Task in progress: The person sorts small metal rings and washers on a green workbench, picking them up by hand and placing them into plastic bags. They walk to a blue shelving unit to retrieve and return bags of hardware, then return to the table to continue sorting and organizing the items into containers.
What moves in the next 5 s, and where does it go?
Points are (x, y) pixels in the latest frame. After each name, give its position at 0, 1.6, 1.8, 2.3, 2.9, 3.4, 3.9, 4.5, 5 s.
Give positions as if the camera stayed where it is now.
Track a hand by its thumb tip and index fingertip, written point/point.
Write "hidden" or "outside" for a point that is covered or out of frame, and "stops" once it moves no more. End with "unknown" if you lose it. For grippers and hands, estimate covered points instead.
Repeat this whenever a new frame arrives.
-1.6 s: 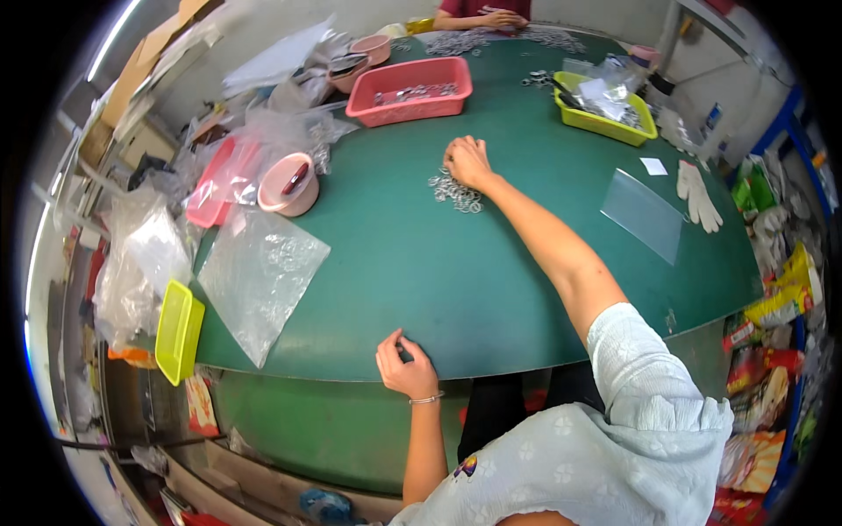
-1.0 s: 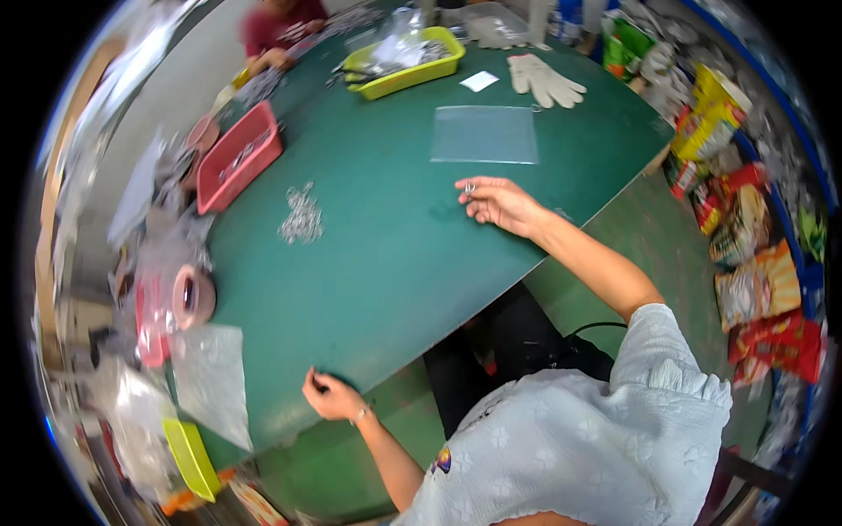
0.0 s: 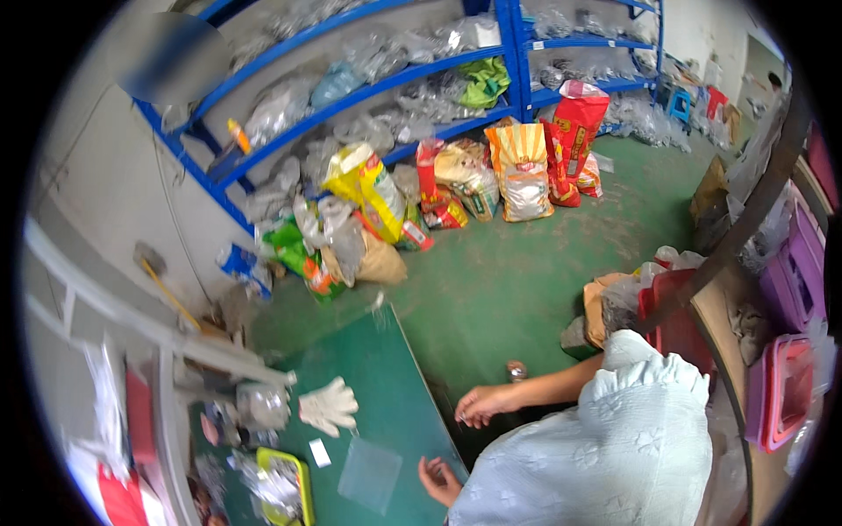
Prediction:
small metal ring: (460, 417) (607, 131) (623, 123) (633, 108) (618, 88) (611, 82) hidden hidden hidden
left hand: (444, 464)/(422, 457) (607, 132)/(609, 132) (622, 123)/(624, 123) (627, 100)/(628, 101) (580, 64)/(578, 64) (542, 43)/(535, 47) (538, 39)/(539, 43) (540, 35)/(543, 37) (535, 40)/(530, 40)
right hand: (463, 419)/(458, 422) (613, 132)/(607, 133) (627, 125)/(623, 125) (636, 108)/(634, 109) (621, 88)/(619, 89) (612, 81)/(611, 82) (607, 82)/(606, 84) stops

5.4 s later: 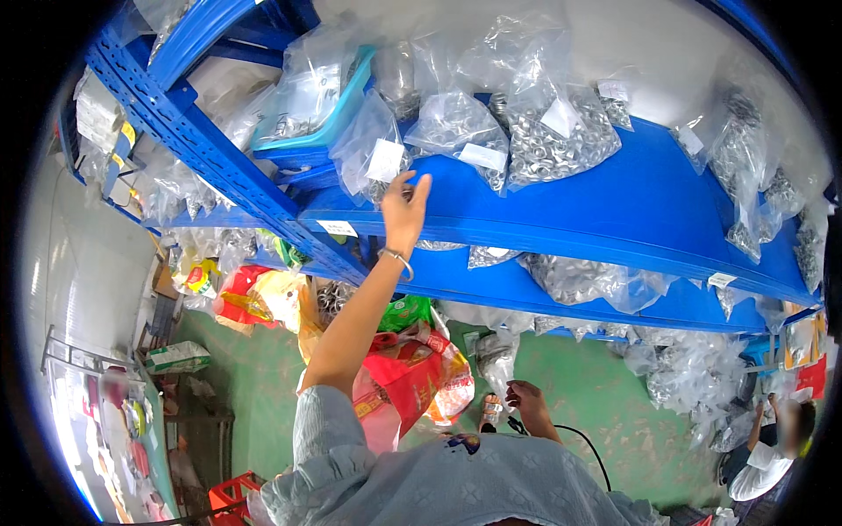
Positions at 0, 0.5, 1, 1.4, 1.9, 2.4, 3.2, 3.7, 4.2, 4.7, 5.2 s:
small metal ring: hidden hidden hidden hidden hidden hidden hidden (458, 390) (418, 418) (395, 438) (401, 442)
left hand: (428, 178)/(414, 176) (415, 118)/(405, 105) (436, 126)/(433, 121) (470, 124)/(475, 117) (425, 141)/(421, 130) (438, 105)/(440, 98) (428, 260)/(430, 238) (442, 412)/(442, 402) (418, 433)/(419, 422) (406, 450)/(405, 437) (411, 454)/(409, 441)
right hand: (515, 386)/(508, 386) (522, 390)/(515, 389) (524, 388)/(517, 388) (524, 386)/(516, 385) (522, 384)/(513, 384) (515, 382)/(509, 385) (511, 378)/(503, 381) (459, 387)/(455, 390) (417, 418)/(417, 416) (395, 439)/(397, 437) (400, 442)/(402, 441)

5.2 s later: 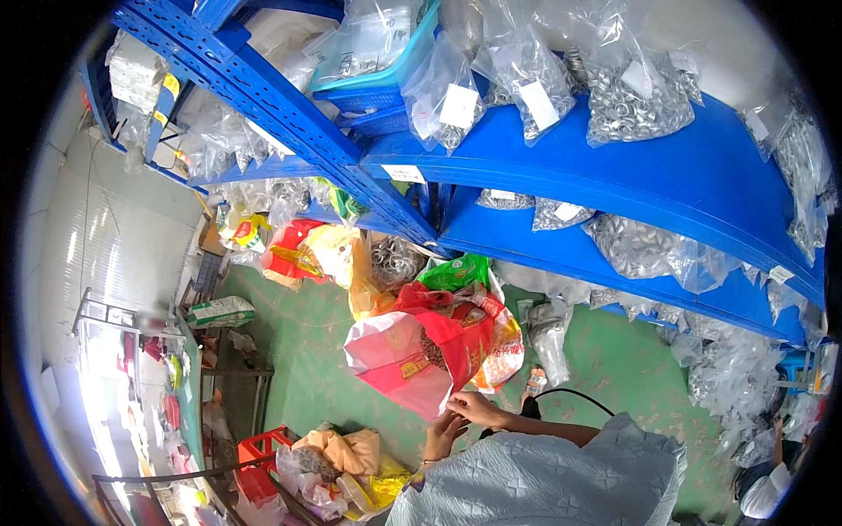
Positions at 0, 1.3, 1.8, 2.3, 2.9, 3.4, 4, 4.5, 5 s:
small metal ring: (449, 405) hidden (324, 432) (266, 395) hidden hidden hidden hidden hidden
small metal ring: hidden hidden hidden hidden hidden (184, 374) (183, 376) (164, 372) (189, 358)
left hand: (457, 418)/(458, 404) (380, 463)/(380, 450) (317, 446)/(316, 435) (265, 421)/(266, 418) (223, 409)/(225, 407) (216, 410)/(219, 410) (202, 412)/(205, 411) (167, 376)/(167, 373) (193, 360)/(195, 358)
right hand: (448, 405)/(450, 404) (372, 455)/(375, 451) (330, 425)/(331, 427) (265, 395)/(267, 396) (215, 380)/(217, 382) (196, 371)/(195, 371) (185, 375)/(185, 375) (165, 372)/(167, 372) (189, 363)/(191, 360)

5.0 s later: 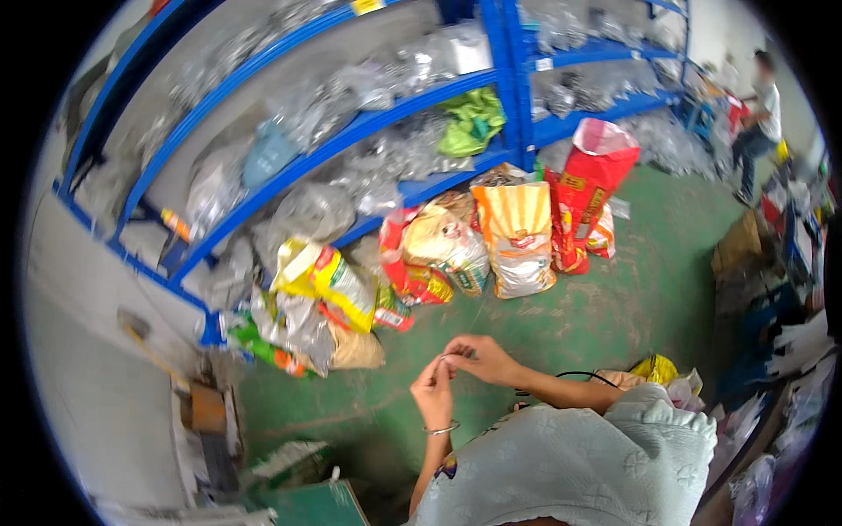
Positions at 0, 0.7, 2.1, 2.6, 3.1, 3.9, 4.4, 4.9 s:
small labelled bag of metal parts: (549, 38) (549, 38) (538, 46) (526, 50) (528, 49) (548, 41) stops
left hand: (445, 364)/(446, 355) (537, 205)/(540, 209) (540, 26)/(536, 26) (527, 32)/(524, 32) (536, 31)/(528, 31) (556, 25)/(553, 21) (614, 174)/(612, 174) (593, 289)/(586, 293)
right hand: (450, 362)/(448, 358) (578, 223)/(577, 225) (687, 241)/(685, 245) (685, 232)/(684, 236) (684, 235)/(682, 239) (685, 222)/(683, 227) (672, 195)/(670, 200) (619, 204)/(618, 209)

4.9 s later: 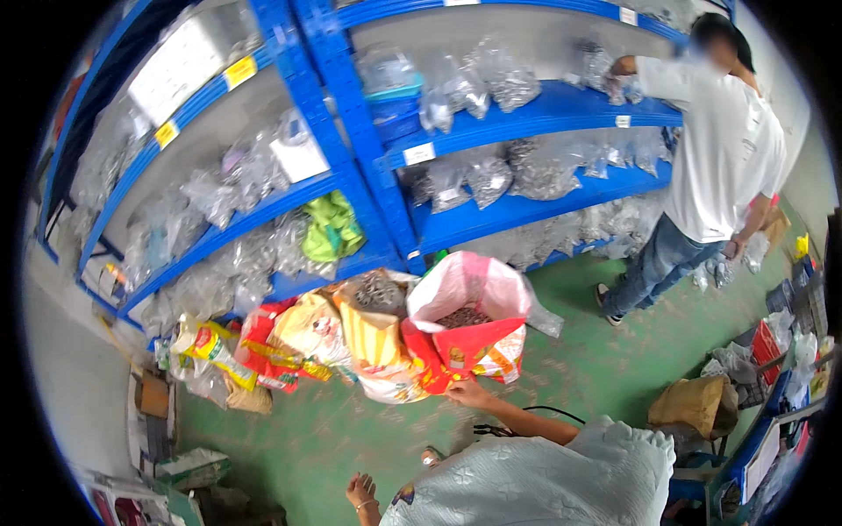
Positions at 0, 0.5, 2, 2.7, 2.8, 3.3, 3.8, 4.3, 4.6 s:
left hand: (359, 476)/(357, 473) outside outside outside outside outside outside outside unknown
right hand: (448, 394)/(449, 396) (307, 470)/(310, 471) outside outside outside outside outside outside unknown

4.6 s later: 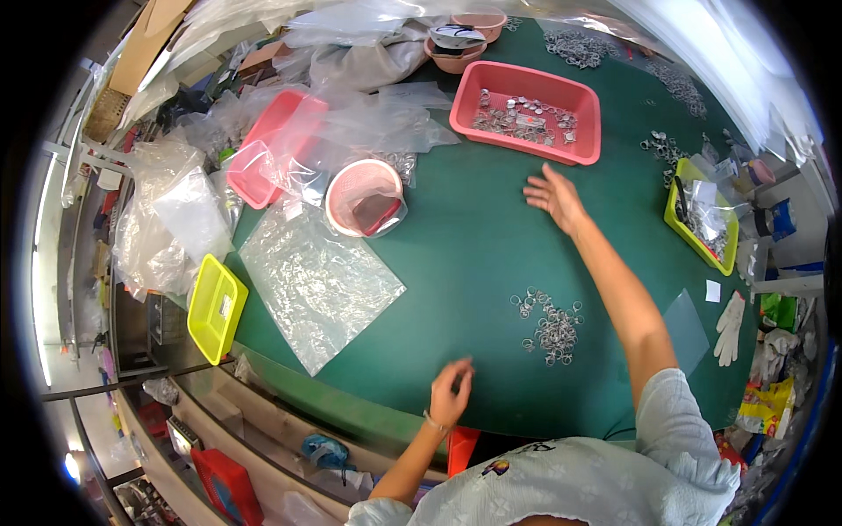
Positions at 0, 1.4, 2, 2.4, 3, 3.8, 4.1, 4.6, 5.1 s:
pink basket of metal parts: (526, 113) (555, 115) (552, 128) (551, 128) (553, 125) stops
left hand: (468, 373)/(468, 360) (440, 299)/(435, 290) stops
right hand: (548, 169)/(542, 171) (551, 158)/(550, 151) (552, 181)/(549, 169) (553, 180)/(549, 167) (560, 166)/(550, 150) (539, 342)/(538, 330) (545, 320)/(546, 317) (636, 175)/(634, 174) (645, 145)/(647, 143)

